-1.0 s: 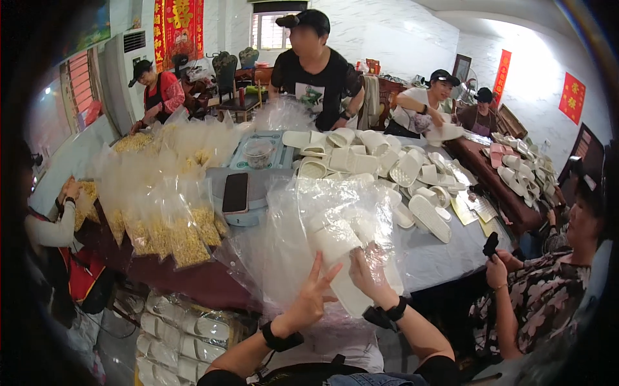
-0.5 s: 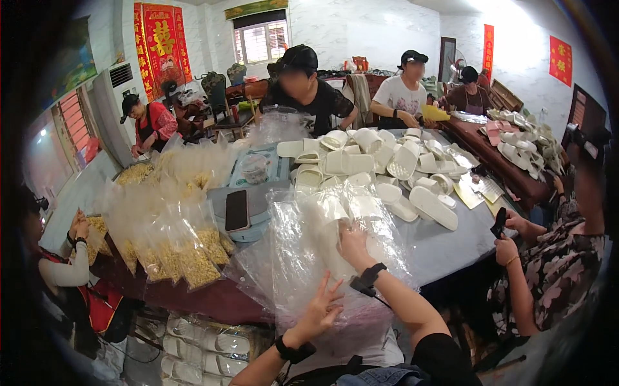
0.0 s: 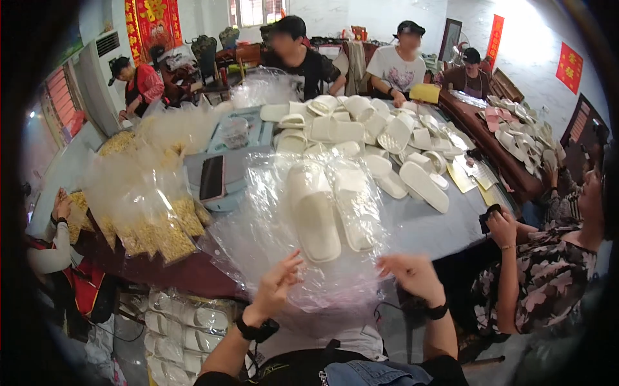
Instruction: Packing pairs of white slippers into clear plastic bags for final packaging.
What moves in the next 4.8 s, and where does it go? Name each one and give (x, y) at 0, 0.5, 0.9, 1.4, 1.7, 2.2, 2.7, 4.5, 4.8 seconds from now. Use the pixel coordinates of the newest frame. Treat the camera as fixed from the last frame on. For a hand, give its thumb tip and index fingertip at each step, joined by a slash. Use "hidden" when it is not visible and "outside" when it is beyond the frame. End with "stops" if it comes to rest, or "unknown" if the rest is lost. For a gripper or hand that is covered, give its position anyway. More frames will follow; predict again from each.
left hand: (294, 278)/(302, 261) (292, 278)/(311, 266) (291, 280)/(297, 267) (293, 265)/(294, 261) (288, 256)/(287, 258) (290, 252)/(283, 253) (320, 270)/(329, 252) (332, 250)/(356, 227) (323, 253)/(351, 235)
right hand: (391, 266)/(380, 255) (398, 253)/(383, 236) (398, 262)/(383, 247) (393, 268)/(384, 253) (391, 273)/(384, 262) (381, 255)/(386, 251) (385, 247)/(386, 239) (371, 253)/(377, 234) (380, 268)/(376, 236)

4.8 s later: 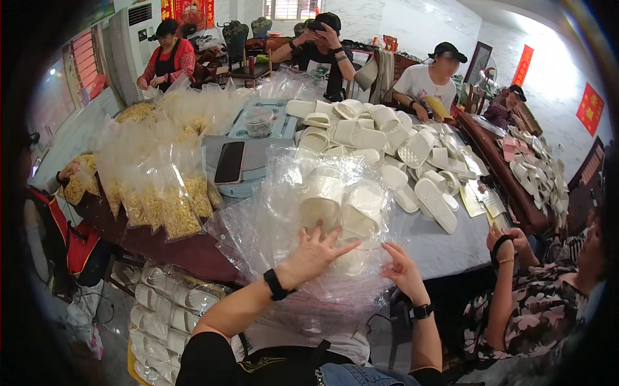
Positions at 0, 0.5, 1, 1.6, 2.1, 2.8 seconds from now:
white slipper: (321, 207) (313, 208) (234, 184) (97, 281) (160, 376) (160, 380)
white slipper: (362, 218) (346, 206) (248, 242) (128, 322) (164, 362) (156, 360)
clear plastic bag: (340, 212) (329, 204) (235, 210) (110, 302) (162, 370) (157, 371)
left hand: (328, 253)/(359, 239) (304, 234)/(316, 209) (183, 227)/(205, 214) (90, 321)/(93, 310) (182, 381)/(173, 369) (175, 381)/(169, 370)
right hand: (381, 276)/(382, 245) (340, 275)/(335, 255) (331, 263)/(328, 239) (339, 255)/(335, 235) (337, 253)/(334, 233) (344, 252)/(344, 229)

